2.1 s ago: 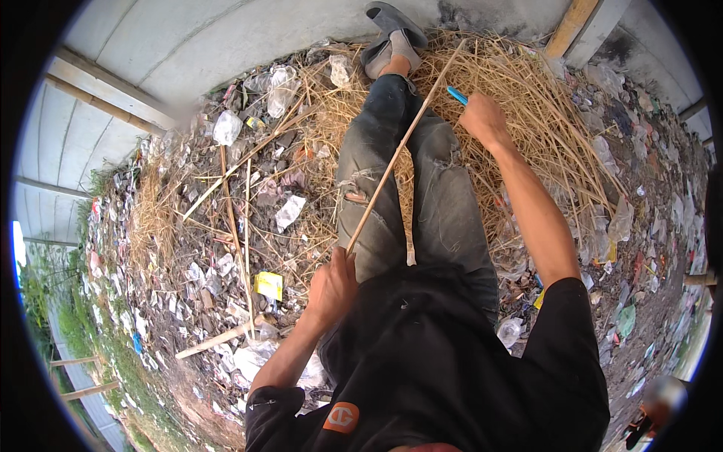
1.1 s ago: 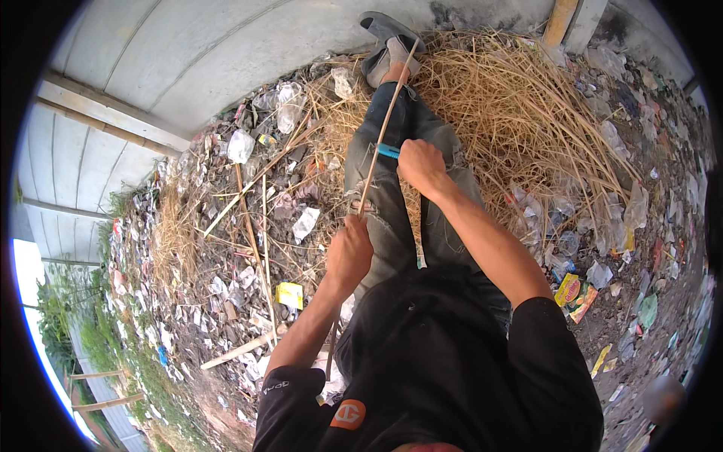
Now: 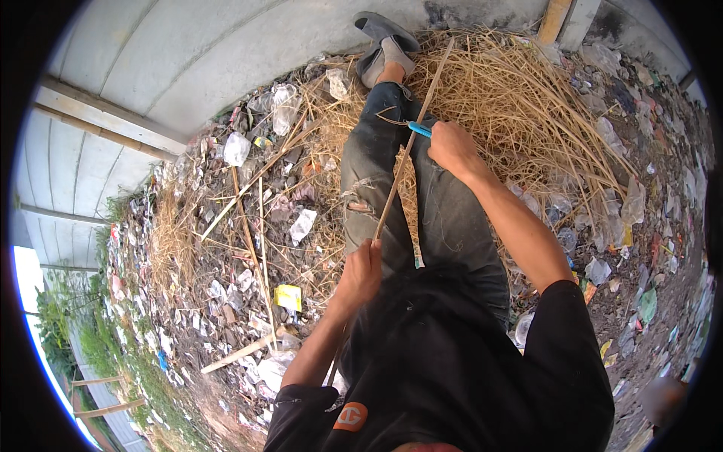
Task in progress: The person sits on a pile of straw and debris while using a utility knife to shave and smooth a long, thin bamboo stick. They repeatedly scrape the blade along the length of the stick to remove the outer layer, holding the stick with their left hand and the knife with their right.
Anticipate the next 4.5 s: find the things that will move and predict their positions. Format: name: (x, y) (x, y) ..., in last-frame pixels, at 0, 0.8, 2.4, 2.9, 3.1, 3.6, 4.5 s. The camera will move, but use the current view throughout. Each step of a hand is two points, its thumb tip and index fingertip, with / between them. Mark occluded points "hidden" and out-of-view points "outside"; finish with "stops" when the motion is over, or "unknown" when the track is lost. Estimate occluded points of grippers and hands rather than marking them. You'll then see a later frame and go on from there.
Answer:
long thin bamboo stick: (390, 201) (355, 190) (331, 173) (318, 177) (334, 176) (333, 175) (370, 196)
blue utility knife: (423, 130) (372, 180) (378, 160) (387, 151) (369, 180) (381, 167) (401, 119)
left hand: (376, 236)/(373, 247) (358, 221)/(353, 232) (344, 191)/(342, 208) (345, 199)/(343, 204) (351, 190)/(356, 204) (333, 196)/(351, 190) (364, 233)/(372, 225)
right hand: (434, 145)/(437, 147) (388, 170)/(392, 174) (394, 147)/(397, 150) (401, 143)/(403, 147) (383, 168)/(388, 171) (398, 166)/(397, 167) (413, 126)/(416, 127)

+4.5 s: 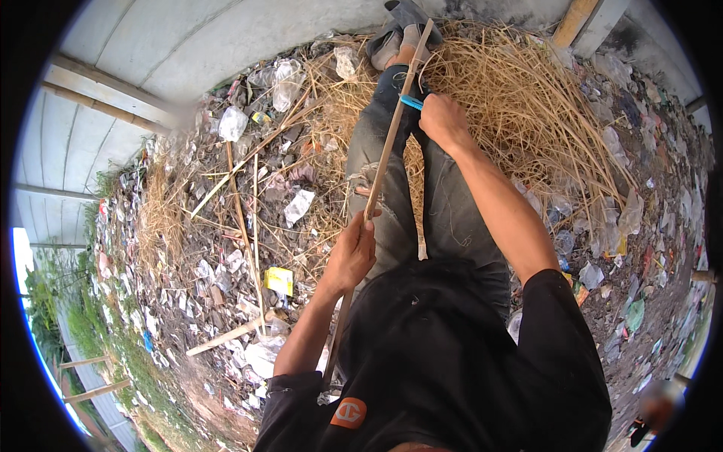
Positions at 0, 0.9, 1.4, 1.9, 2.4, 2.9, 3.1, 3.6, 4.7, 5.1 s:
long thin bamboo stick: (378, 181) (385, 200) (390, 181) (378, 165) (374, 165) (357, 170) (403, 201) (384, 164) (396, 183) (399, 188)
blue utility knife: (415, 104) (437, 105) (452, 93) (401, 155) (388, 182) (376, 166) (476, 96) (438, 139) (438, 113) (452, 98)
left hand: (370, 220)/(378, 212) (373, 245)/(375, 232) (367, 241)/(376, 230) (366, 212)/(361, 191) (368, 204)/(362, 177) (354, 215)/(347, 180) (373, 269)/(374, 232) (383, 192)/(376, 203) (391, 225)/(379, 228) (381, 259)/(368, 256)
right hand: (427, 112)/(429, 114) (449, 111)/(451, 112) (441, 111)/(443, 111) (416, 167)/(417, 165) (403, 190)/(406, 189) (395, 164)/(398, 162) (481, 112)/(484, 114) (449, 152)/(454, 151) (453, 126)/(455, 127) (467, 104)/(469, 105)

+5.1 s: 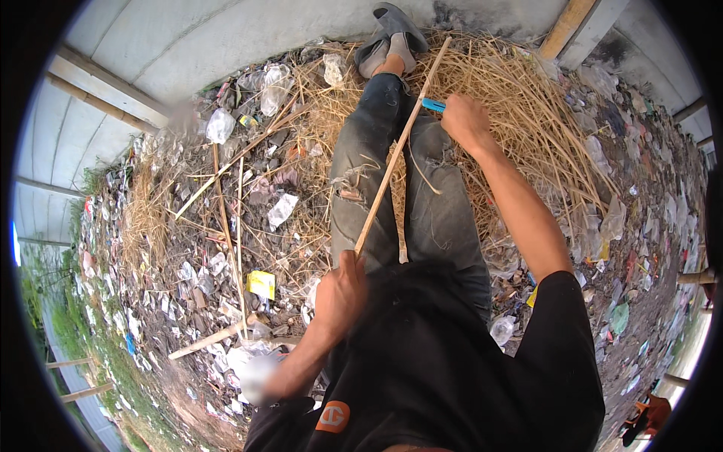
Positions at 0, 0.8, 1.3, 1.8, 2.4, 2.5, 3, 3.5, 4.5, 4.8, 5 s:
long thin bamboo stick: (381, 192) (375, 181) (387, 181) (396, 173) (384, 165) (381, 164) (369, 164) (378, 168) (378, 174) (382, 177) (389, 178)
blue utility knife: (436, 106) (464, 106) (481, 90) (494, 94) (413, 139) (406, 143) (403, 163) (437, 117) (428, 122) (451, 106) (440, 119)
left hand: (362, 261)/(349, 259) (340, 254)/(334, 258) (330, 258)/(323, 265) (344, 251)/(335, 259) (364, 219)/(363, 218) (364, 213)/(363, 215) (354, 201)/(357, 215) (355, 210)/(355, 231) (352, 220)/(351, 239) (350, 225)/(352, 251) (362, 233)/(377, 244)
right hand: (450, 112)/(452, 114) (441, 109)/(454, 101) (454, 100)/(455, 102) (471, 89)/(479, 112) (379, 155)/(383, 158) (375, 160)/(378, 164) (386, 175)/(400, 178) (409, 126)/(418, 121) (404, 132)/(410, 141) (417, 109)/(428, 113) (410, 115)/(412, 130)

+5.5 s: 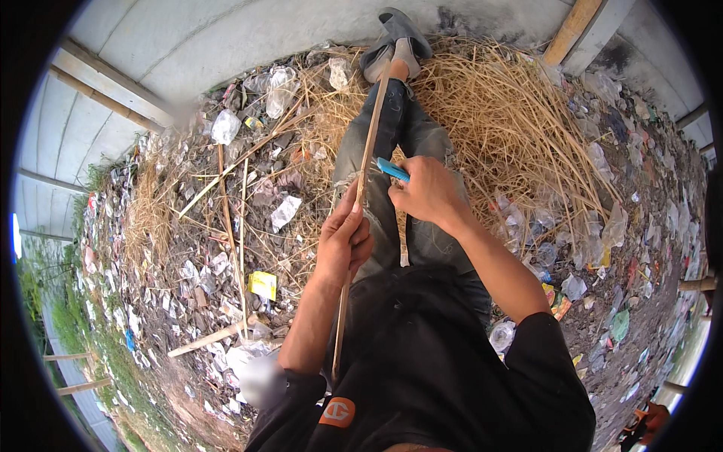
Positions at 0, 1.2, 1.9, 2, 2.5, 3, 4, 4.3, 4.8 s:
long thin bamboo stick: (360, 192) (352, 190) (387, 222) (385, 204) (359, 199) (359, 198) (347, 200) (384, 224) (341, 199)
blue utility knife: (395, 172) (391, 150) (431, 105) (433, 98) (380, 175) (385, 119) (372, 182) (429, 105) (387, 182)
left hand: (357, 206)/(359, 183) (350, 203)/(350, 176) (382, 244)/(382, 217) (380, 235)/(380, 206) (357, 217)/(357, 191) (360, 218)/(358, 194) (347, 211)/(347, 194) (384, 252)/(381, 230) (344, 219)/(340, 200)
right hand: (398, 186)/(406, 185) (406, 162)/(402, 158) (433, 121)/(439, 119) (440, 118)/(446, 116) (397, 179)/(396, 179) (400, 122)/(402, 122) (385, 190)/(383, 185) (434, 125)/(440, 121) (395, 192)/(393, 188)

